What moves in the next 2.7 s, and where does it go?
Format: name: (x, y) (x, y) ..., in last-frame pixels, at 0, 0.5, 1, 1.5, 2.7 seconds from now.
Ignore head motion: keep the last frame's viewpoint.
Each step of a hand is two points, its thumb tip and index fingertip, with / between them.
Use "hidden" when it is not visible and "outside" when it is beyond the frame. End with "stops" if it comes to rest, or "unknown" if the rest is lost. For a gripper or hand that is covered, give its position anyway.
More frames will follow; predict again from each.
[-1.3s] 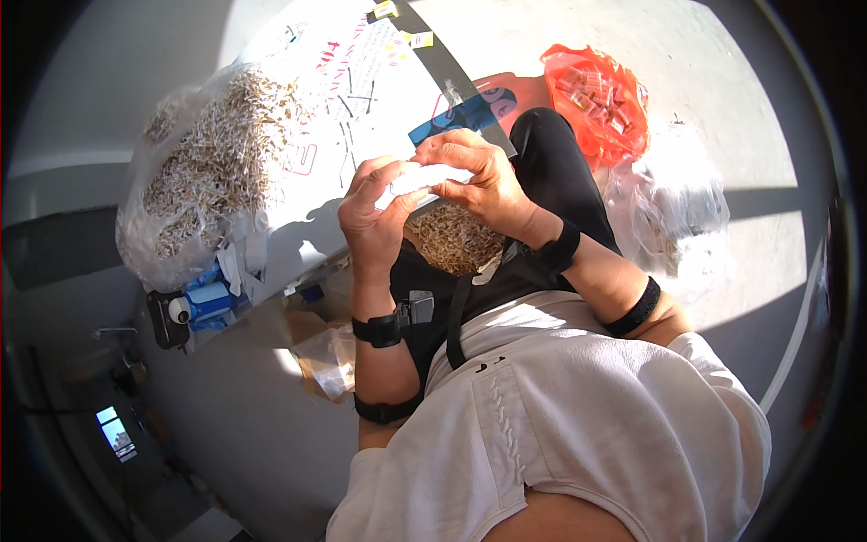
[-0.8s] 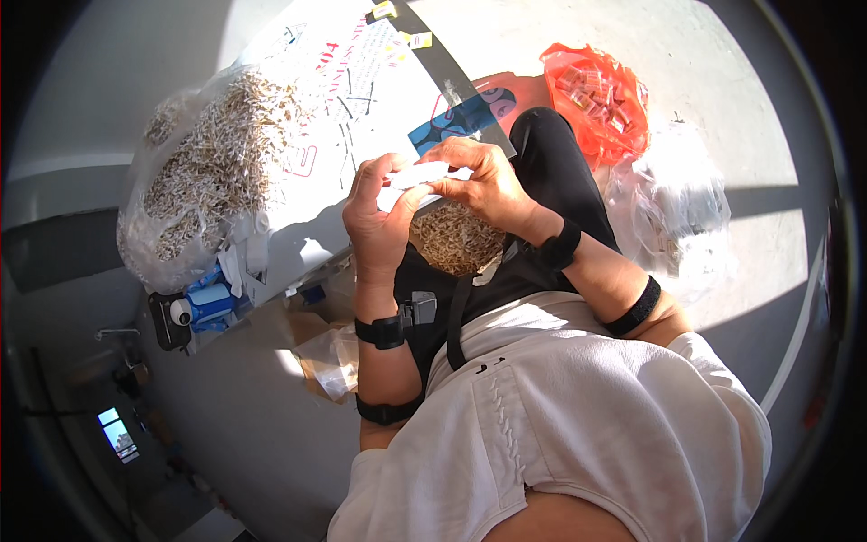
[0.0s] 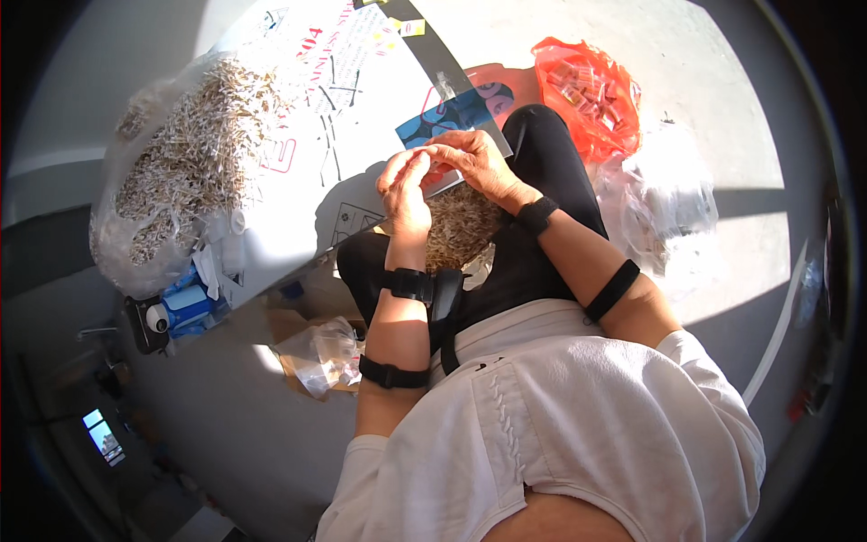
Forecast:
small clear plastic packet of cotton swabs: (436, 172) (425, 151) (434, 169) (427, 157) (423, 167)
left hand: (420, 154)/(426, 148) (401, 144)/(409, 141) (437, 201)/(424, 158) (414, 172)/(409, 163) (416, 179)/(398, 144)
right hand: (430, 150)/(422, 150) (440, 157)/(440, 156) (441, 152)/(442, 152) (440, 155)/(439, 144) (432, 132)/(422, 135)

